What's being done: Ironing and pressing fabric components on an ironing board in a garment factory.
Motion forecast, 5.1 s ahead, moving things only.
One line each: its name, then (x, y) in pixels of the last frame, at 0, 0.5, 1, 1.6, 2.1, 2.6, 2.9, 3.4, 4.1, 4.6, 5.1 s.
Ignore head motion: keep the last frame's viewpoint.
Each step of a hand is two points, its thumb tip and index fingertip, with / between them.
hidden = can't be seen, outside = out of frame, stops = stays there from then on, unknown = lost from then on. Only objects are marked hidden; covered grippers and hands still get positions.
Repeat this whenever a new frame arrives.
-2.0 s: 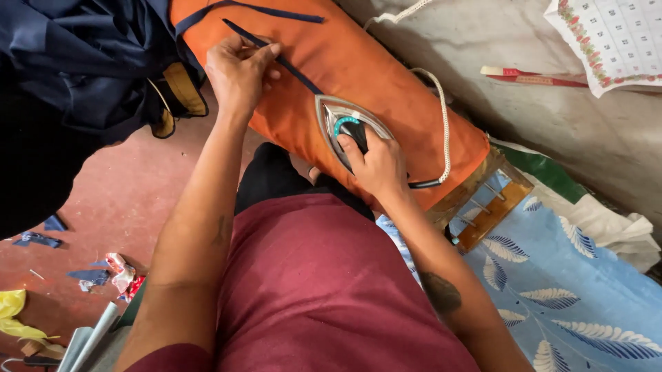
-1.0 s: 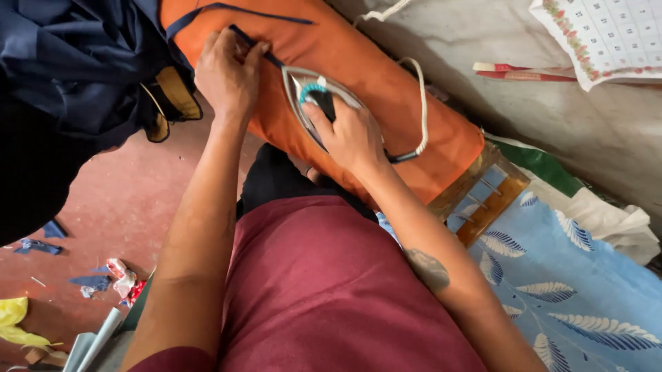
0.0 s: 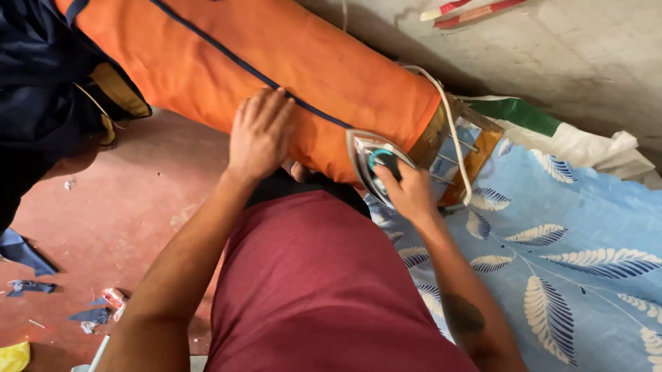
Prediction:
clothes iron with teal dial: (381, 165) (380, 155) (360, 146) (317, 116) (292, 98) (270, 82) (269, 82) (265, 78) (243, 64) (224, 46) (234, 57)
narrow navy fabric strip: (248, 67) (252, 70) (291, 99) (260, 77) (233, 58) (206, 41) (214, 48) (203, 42) (184, 26) (343, 120) (343, 120)
left hand: (292, 122)/(291, 100) (311, 138)/(305, 106) (292, 126)/(277, 83) (264, 107)/(246, 63) (230, 78)/(208, 37) (166, 20)/(166, 11) (199, 36)/(189, 38) (199, 26)/(178, 27) (177, 9)/(167, 10) (135, 6)/outside (135, 9)/outside
right hand: (378, 162)/(390, 174) (378, 148)/(388, 159) (352, 142)/(374, 157) (307, 120)/(325, 118) (279, 100)/(295, 94) (252, 83)/(284, 92) (250, 83)/(285, 97) (247, 81)/(274, 86) (223, 66)/(251, 70) (199, 41)/(238, 59) (207, 47)/(229, 51)

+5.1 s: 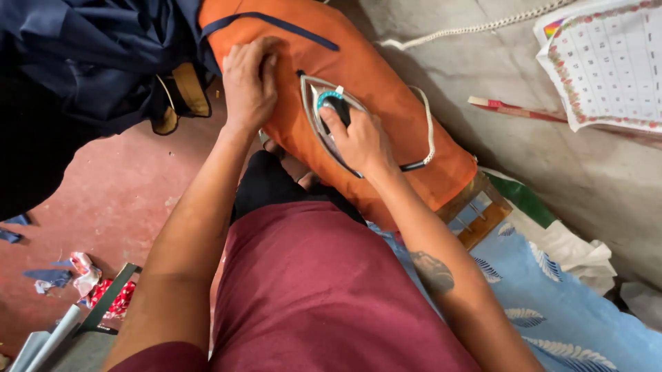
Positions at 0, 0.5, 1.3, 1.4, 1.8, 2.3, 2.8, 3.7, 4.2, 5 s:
clothes iron with teal dial: (334, 114) (336, 120) (445, 206) (449, 201) (461, 205) (463, 208) (463, 208) (394, 187) (374, 169) (335, 135)
narrow navy fabric strip: (301, 73) (301, 73) (365, 151) (355, 151) (358, 167) (383, 195) (335, 132) (326, 127) (302, 110) (260, 81)
left hand: (271, 58)/(282, 48) (302, 72)/(281, 49) (359, 145)/(358, 146) (346, 137)/(343, 141) (308, 187)/(309, 178) (374, 165)/(375, 157) (318, 111)/(314, 113) (306, 105)/(304, 110) (253, 70)/(252, 79) (217, 50)/(217, 58)
right hand: (325, 108)/(331, 107) (327, 118)/(333, 131) (459, 197)/(444, 213) (461, 191)/(447, 206) (477, 200)/(497, 195) (402, 222)/(394, 232) (405, 198)/(418, 189) (386, 197)/(404, 194) (365, 181)/(389, 186) (322, 151)/(351, 153)

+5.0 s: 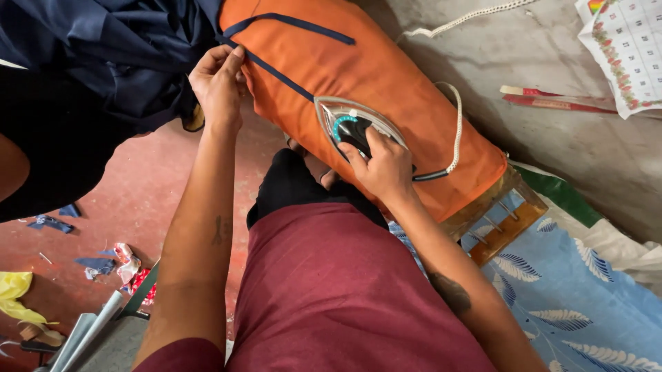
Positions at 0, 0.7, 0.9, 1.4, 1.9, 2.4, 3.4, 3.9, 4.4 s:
clothes iron with teal dial: (355, 129) (355, 131) (387, 162) (441, 226) (478, 248) (427, 199) (381, 158) stops
narrow navy fabric strip: (281, 77) (279, 76) (296, 89) (317, 106) (354, 137) (359, 143) (324, 113) (332, 119) (331, 119)
left hand: (239, 48)/(239, 56) (235, 47)/(236, 53) (236, 50)/(237, 54) (239, 63)/(205, 50) (415, 215)/(425, 191) (327, 131)/(319, 131) (295, 100)/(294, 79) (317, 118)/(312, 113) (316, 105)/(308, 109)
right hand: (342, 145)/(371, 148) (342, 146)/(369, 143) (378, 175)/(397, 173) (443, 230)/(448, 225) (475, 248)/(483, 266) (418, 208)/(438, 213) (368, 170)/(395, 172) (366, 170)/(396, 175) (366, 171)/(391, 171)

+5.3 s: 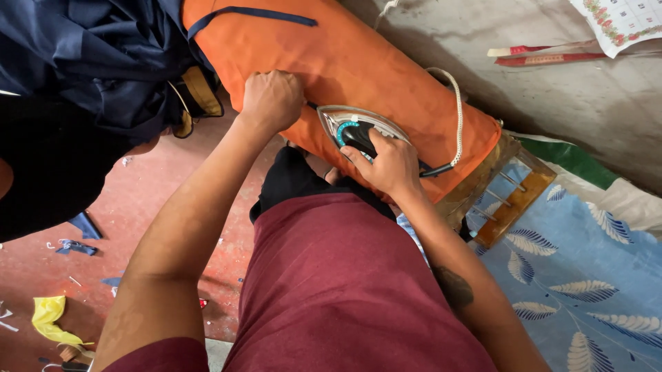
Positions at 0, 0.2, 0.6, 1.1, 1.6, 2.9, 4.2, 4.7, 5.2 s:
clothes iron with teal dial: (358, 134) (357, 134) (350, 126) (334, 117) (314, 104) (510, 221) (509, 202) (463, 302) hidden
narrow navy fabric strip: (311, 104) (310, 104) (305, 100) (290, 92) (272, 82) (347, 128) (287, 30) (316, 200) (222, 333)
narrow navy fabric strip: (248, 10) (248, 10) (248, 10) (248, 10) (248, 10) (248, 10) (259, 18) (303, 225) (206, 368)
left hand: (299, 96)/(287, 102) (306, 96)/(278, 91) (294, 93)/(282, 94) (274, 85)/(262, 84) (247, 77)/(242, 80) (365, 147)/(371, 144) (224, 26)/(220, 9) (327, 210)/(325, 201) (223, 344)/(229, 337)
right hand: (344, 148)/(376, 149) (343, 148)/(373, 148) (337, 142)/(369, 146) (323, 136)/(355, 137) (303, 124)/(336, 125) (520, 207)/(514, 221) (532, 189)/(556, 191) (314, 236)/(308, 200) (244, 350)/(235, 338)

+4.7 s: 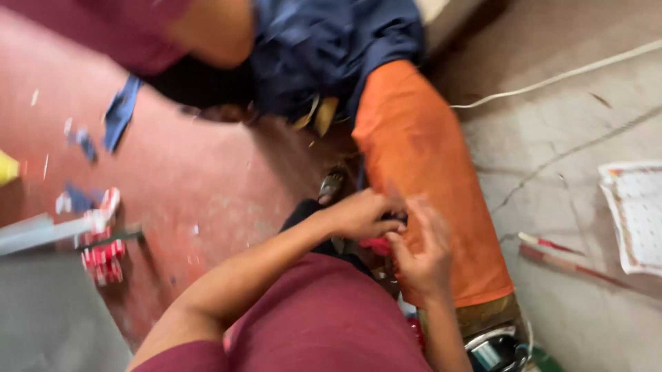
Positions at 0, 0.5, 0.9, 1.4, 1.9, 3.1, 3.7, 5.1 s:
narrow navy fabric strip: (395, 217) (231, 268) (38, 260) outside outside outside stops
narrow navy fabric strip: (393, 217) (213, 277) outside outside outside outside stops
left hand: (400, 228)/(400, 223) (232, 275)/(239, 274) (5, 280)/(20, 286) outside outside outside outside outside
right hand: (390, 233)/(408, 204) (234, 299)/(234, 283) (36, 249)/(47, 258) outside outside outside outside outside

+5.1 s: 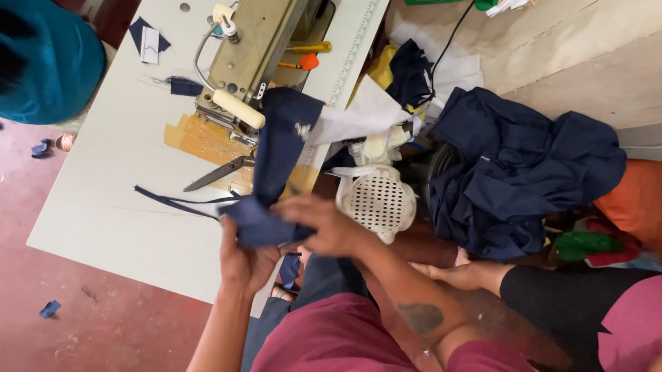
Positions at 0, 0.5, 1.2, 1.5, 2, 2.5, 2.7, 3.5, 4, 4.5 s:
navy fabric panel: (271, 176) (267, 246) (185, 320) (185, 311) (212, 304) (314, 279) (369, 272) (509, 158) outside outside
long white interfacing sheet: (357, 116) (316, 129) (356, 101) (349, 105) (301, 84) (301, 84) (301, 84) (301, 84) (301, 84) hidden
small white interfacing piece: hidden hidden hidden hidden (347, 87) (476, 221) (513, 263) outside outside outside
left hand: (227, 214)/(262, 196) (259, 294)/(262, 278) (212, 356)/(178, 334) (197, 340)/(212, 336) (216, 321)/(229, 309) (328, 290)/(330, 279) (395, 269)/(390, 268) (528, 166)/(514, 170) outside outside
right hand: (295, 239)/(275, 218) (322, 146)/(313, 129) (285, 66)/(309, 43) (274, 78)/(283, 61) (363, 83)/(367, 81) (486, 236)/(486, 237) (523, 280)/(520, 280) outside outside outside

